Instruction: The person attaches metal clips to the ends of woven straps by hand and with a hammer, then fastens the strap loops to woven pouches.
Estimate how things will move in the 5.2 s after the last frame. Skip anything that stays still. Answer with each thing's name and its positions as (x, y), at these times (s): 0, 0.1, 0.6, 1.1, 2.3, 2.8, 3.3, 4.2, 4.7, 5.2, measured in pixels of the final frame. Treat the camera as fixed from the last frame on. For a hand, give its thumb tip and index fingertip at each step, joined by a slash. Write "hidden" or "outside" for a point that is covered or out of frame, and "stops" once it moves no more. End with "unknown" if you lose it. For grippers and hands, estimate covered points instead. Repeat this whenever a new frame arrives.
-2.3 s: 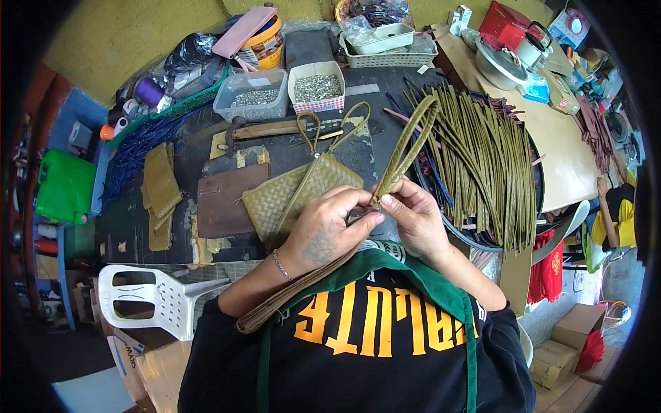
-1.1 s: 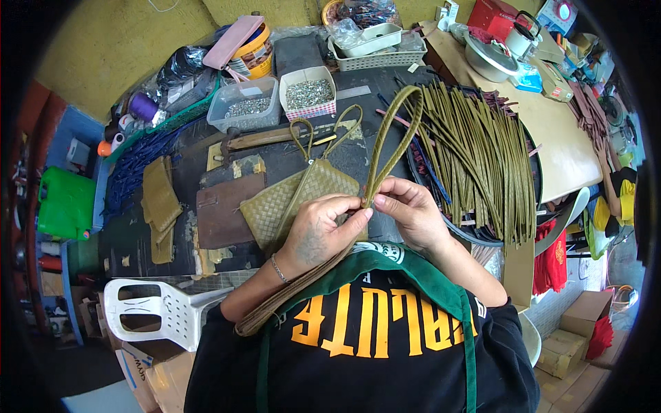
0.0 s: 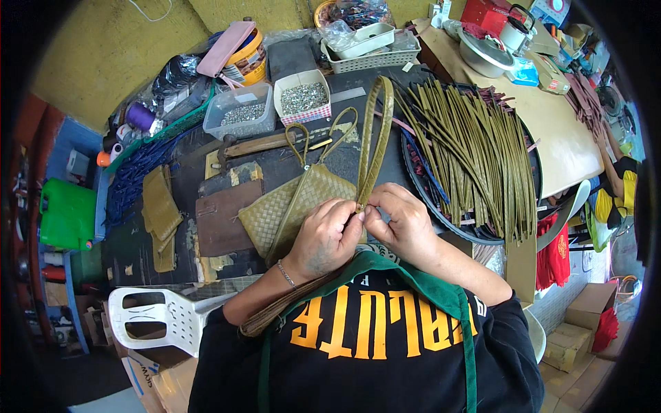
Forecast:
olive woven strap: (383, 80) (383, 78) (435, 110) (373, 74) (370, 95) (373, 89) (390, 95) (370, 96) (344, 118) (344, 138)
olive-brown zippered woven pouch: (291, 299) (290, 298) (291, 290) (296, 278) (296, 281) (291, 286) (286, 288) (285, 301) stops
left hand: (360, 216)/(357, 208) (359, 216)/(358, 208) (358, 205)/(364, 200) (360, 202)/(363, 195) (357, 208)/(358, 202) (360, 199)/(354, 207) (367, 214)/(364, 212) (359, 226)/(349, 221) (358, 232)/(352, 228) (361, 245)/(356, 241)
right hand: (371, 211)/(374, 203) (372, 211)/(373, 202) (372, 197)/(366, 193) (364, 202)/(358, 191) (363, 220)/(371, 210) (367, 209)/(366, 199) (370, 194)/(366, 188) (369, 214)/(367, 183) (370, 223)/(375, 220) (376, 239)/(380, 232)

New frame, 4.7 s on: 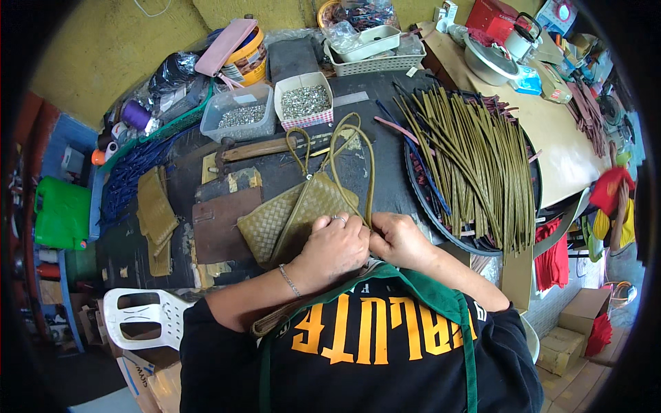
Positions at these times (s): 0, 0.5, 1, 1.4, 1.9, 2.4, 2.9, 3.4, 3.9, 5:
olive woven strap: (349, 126) (348, 147) (348, 119) (366, 122) (368, 122) (334, 145) (335, 145) (338, 136) (379, 121) (404, 128)
olive-brown zippered woven pouch: (291, 308) (289, 311) (290, 297) (291, 294) (293, 288) (294, 285) (293, 286) (294, 287) (295, 288) (287, 295)
left hand: (360, 244)/(354, 240) (363, 256)/(358, 253) (364, 242)/(355, 239) (365, 234)/(354, 234) (363, 217)/(363, 221) (356, 210)/(357, 215) (352, 213)/(353, 216) (350, 213)/(340, 217) (359, 216)/(360, 212) (366, 219)/(364, 213)
right hand: (373, 235)/(378, 232) (378, 251)/(383, 244) (368, 239)/(374, 229) (376, 221)/(369, 223) (380, 203)/(381, 208) (391, 188)/(392, 185) (395, 173)/(392, 171) (362, 185)/(367, 182) (365, 193)/(362, 193) (374, 226)/(382, 215)

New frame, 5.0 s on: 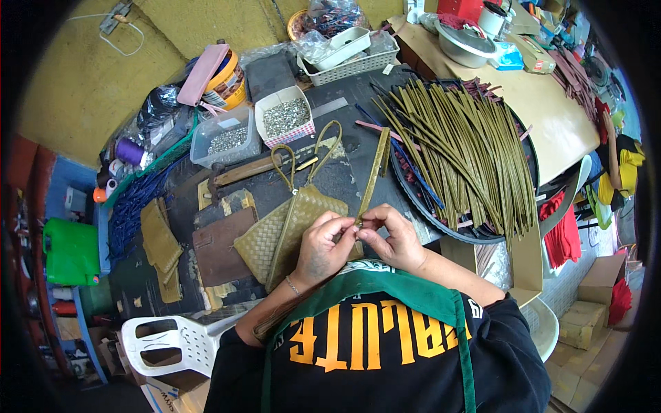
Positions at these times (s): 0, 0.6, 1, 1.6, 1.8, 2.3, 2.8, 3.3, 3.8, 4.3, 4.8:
olive woven strap: (385, 132) (401, 162) (417, 128) (329, 107) stops
olive woven strap: hidden hidden hidden hidden hidden (443, 146) (371, 204) (374, 214) (376, 213) (378, 210) (509, 144)
olive-brown zippered woven pouch: (287, 310) (291, 309) (291, 306) (286, 296) (296, 286) (293, 296) (307, 284) (309, 286) (307, 276) stops
left hand: (355, 229)/(353, 224) (354, 231)/(354, 223) (355, 233)/(354, 226) (330, 243)/(341, 239) (341, 238)/(349, 238) (353, 235)/(362, 230) (343, 193)/(348, 180) (345, 199)/(347, 187) (300, 193)/(300, 187) (304, 192)/(305, 184) (348, 209)/(367, 221)
right hand: (364, 235)/(370, 223) (391, 209)/(392, 203) (392, 135)/(379, 126) (343, 63)/(349, 48) (431, 116)/(437, 112) (457, 155)/(462, 157) (387, 221)/(395, 216) (393, 236)/(398, 229) (442, 244)/(436, 239) (444, 238)/(437, 235) (500, 178)/(498, 178)

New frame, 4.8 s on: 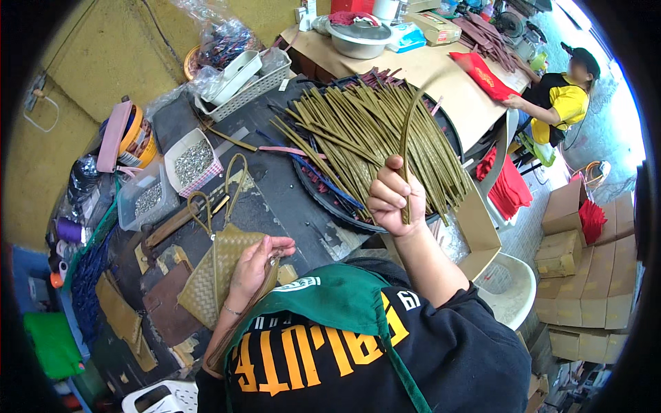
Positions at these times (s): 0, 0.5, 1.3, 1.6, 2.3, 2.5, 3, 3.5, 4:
olive woven strap: (407, 122) (403, 135) (284, 234) (284, 222) (302, 205) (302, 206) (300, 204) (337, 180) (338, 172)
left hand: (264, 236)/(288, 241) (270, 237)/(284, 235) (242, 218)/(263, 210) (243, 217)/(262, 210) (243, 221)/(255, 211) (243, 222)/(256, 212) (244, 219)/(256, 210) (283, 241)/(286, 227) (283, 237)/(286, 223)
right hand: (407, 160)/(402, 161) (409, 179)/(407, 174) (347, 231)/(340, 228) (382, 193)/(371, 180) (396, 166)/(392, 166) (395, 168)/(391, 168) (393, 163)/(391, 165) (395, 108)/(399, 113) (395, 98)/(398, 103)

